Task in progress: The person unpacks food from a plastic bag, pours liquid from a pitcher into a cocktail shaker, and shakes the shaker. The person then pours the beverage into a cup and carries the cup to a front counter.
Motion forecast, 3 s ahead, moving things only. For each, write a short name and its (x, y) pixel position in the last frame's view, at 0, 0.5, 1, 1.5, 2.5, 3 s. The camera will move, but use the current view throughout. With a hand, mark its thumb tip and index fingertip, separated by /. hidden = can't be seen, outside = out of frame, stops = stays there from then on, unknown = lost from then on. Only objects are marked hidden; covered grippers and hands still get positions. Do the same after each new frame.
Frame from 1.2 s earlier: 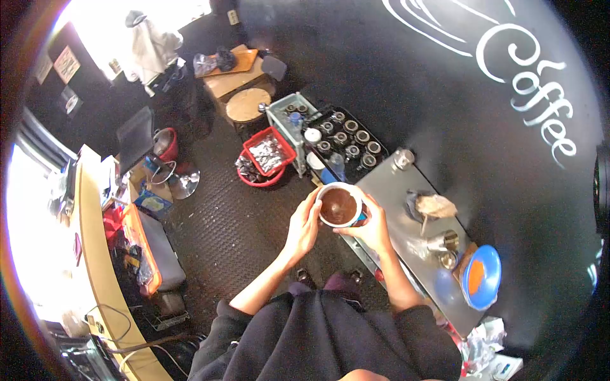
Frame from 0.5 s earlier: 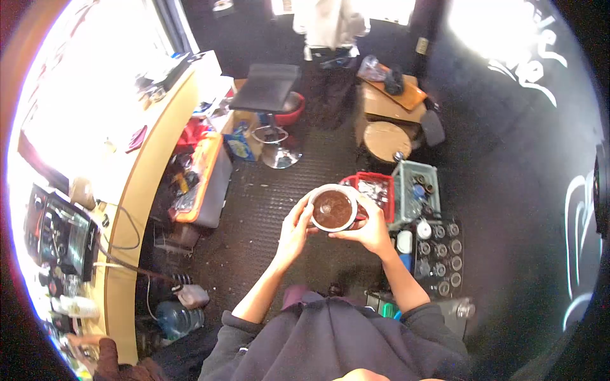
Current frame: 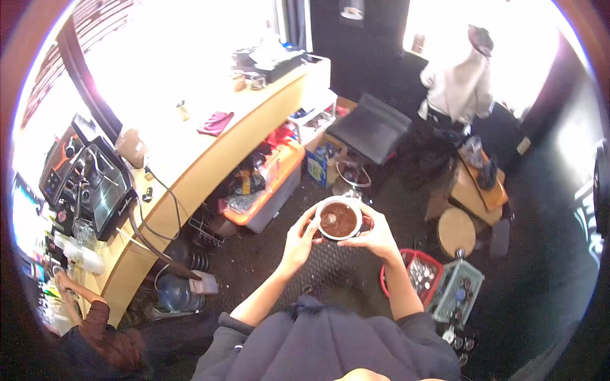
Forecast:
cup of coffee with white rim: (338, 219) (272, 120) (231, 100) (216, 99) (208, 89) (203, 82)
left hand: (318, 217)/(318, 205) (257, 124)/(259, 121) (220, 103)/(222, 102) (207, 102)/(208, 103) (200, 94)/(199, 98) (198, 93)/(197, 94)
right hand: (341, 245)/(348, 203) (280, 132)/(276, 108) (237, 105)/(233, 92) (219, 102)/(219, 91) (206, 92)/(213, 83) (201, 87)/(208, 79)

